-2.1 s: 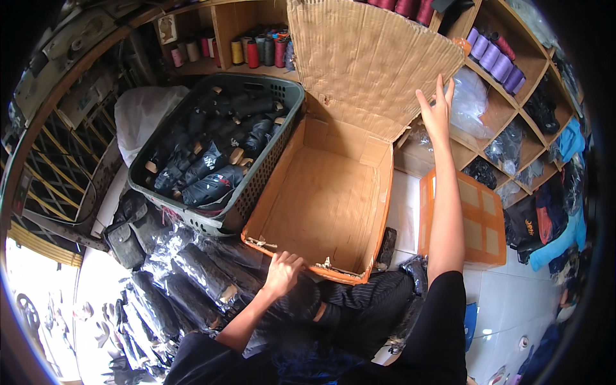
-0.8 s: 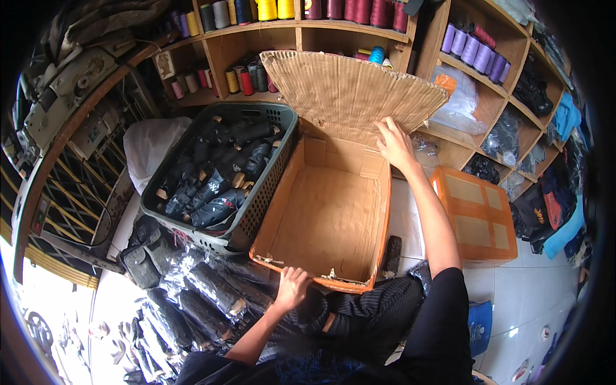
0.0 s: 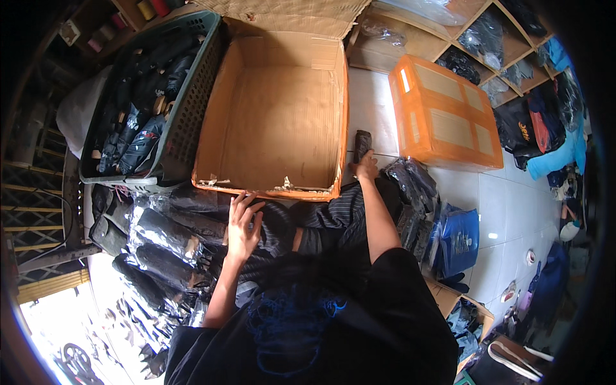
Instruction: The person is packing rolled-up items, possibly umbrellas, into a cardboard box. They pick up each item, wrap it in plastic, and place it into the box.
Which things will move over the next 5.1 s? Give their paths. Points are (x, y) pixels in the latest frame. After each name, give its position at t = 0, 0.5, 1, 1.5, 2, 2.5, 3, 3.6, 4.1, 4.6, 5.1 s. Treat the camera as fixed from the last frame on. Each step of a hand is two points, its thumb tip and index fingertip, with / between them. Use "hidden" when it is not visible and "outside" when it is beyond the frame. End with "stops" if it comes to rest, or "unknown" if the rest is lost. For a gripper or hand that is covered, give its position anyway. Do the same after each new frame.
plastic-wrapped black umbrella: (362, 149) (349, 123) (300, 173) (306, 186) stops
plastic-wrapped black umbrella: hidden hidden hidden hidden (403, 232) (320, 154) (312, 166) (309, 165) (308, 167) stops
plastic-wrapped black umbrella: hidden hidden hidden hidden hidden hidden hidden (400, 179) (360, 149) (307, 139) (313, 155)
left hand: (259, 214)/(262, 204) (258, 173)/(256, 164) (288, 178)/(290, 166) (286, 185)/(289, 178) (296, 163)/(296, 159) (310, 169)/(328, 139) (304, 169)/(302, 152) (297, 155)/(295, 148) (340, 162)/(356, 127) (294, 151)/(301, 128) (308, 150)/(308, 133)
right hand: (349, 163)/(372, 152) (352, 151)/(362, 122) (323, 174)/(313, 167) (384, 162)/(387, 154) (395, 235)/(411, 232) (326, 165)/(327, 143) (327, 140)/(326, 130) (405, 200)/(415, 183) (365, 164)/(375, 126) (332, 143)/(334, 122) (378, 185)/(383, 174)

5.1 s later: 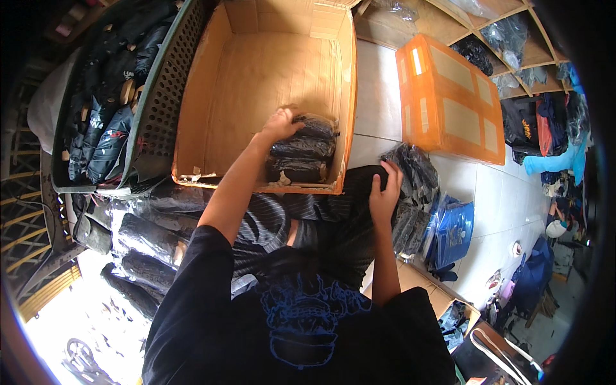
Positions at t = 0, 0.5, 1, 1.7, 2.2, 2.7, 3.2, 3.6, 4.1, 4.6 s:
plastic-wrapped black umbrella: hidden (400, 219) (399, 223) (289, 180) (301, 153) (301, 107) (307, 107) stops
plastic-wrapped black umbrella: hidden hidden hidden hidden hidden hidden hidden (413, 162) (412, 164) (366, 163)
left hand: (300, 128)/(300, 109) (288, 114)/(284, 103) (313, 141)/(317, 135) (299, 195)/(293, 180) (285, 170)/(295, 127) (300, 116)/(308, 98) (303, 107)/(296, 91) (290, 105)/(284, 88) (285, 148)/(286, 138) (302, 187)/(297, 162)
right hand: (379, 176)/(385, 164) (388, 221)/(410, 219) (398, 220)/(414, 216) (309, 203)/(314, 174) (315, 161)/(310, 137) (377, 181)/(386, 171) (365, 189)/(373, 179) (408, 181)/(416, 171) (412, 180)/(427, 165) (369, 179)/(389, 153)

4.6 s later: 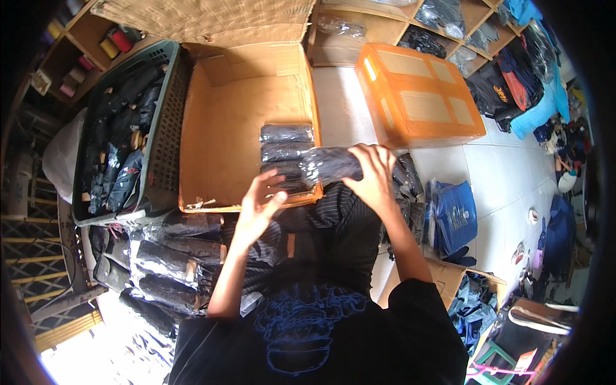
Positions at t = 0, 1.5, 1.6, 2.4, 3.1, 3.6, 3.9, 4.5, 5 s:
plastic-wrapped black umbrella: (336, 165) (265, 115) (268, 115) (285, 114) stops
plastic-wrapped black umbrella: hidden hidden hidden hidden (385, 161) (299, 136) (266, 111) (290, 108) (282, 104)
left hand: (282, 193)/(276, 175) (271, 131)/(271, 105) (272, 129)/(272, 105) (267, 127)/(259, 113) (275, 157)/(276, 148) (288, 153)/(295, 125) (257, 128)/(254, 106) (283, 114)/(284, 102) (271, 104)/(258, 96)
right hand: (345, 179)/(352, 150) (315, 134)/(316, 125) (313, 141)/(315, 131) (374, 153)/(373, 144) (388, 176)/(398, 158) (308, 150)/(307, 119) (287, 123)/(286, 99) (298, 132)/(302, 116) (327, 123)/(326, 117)

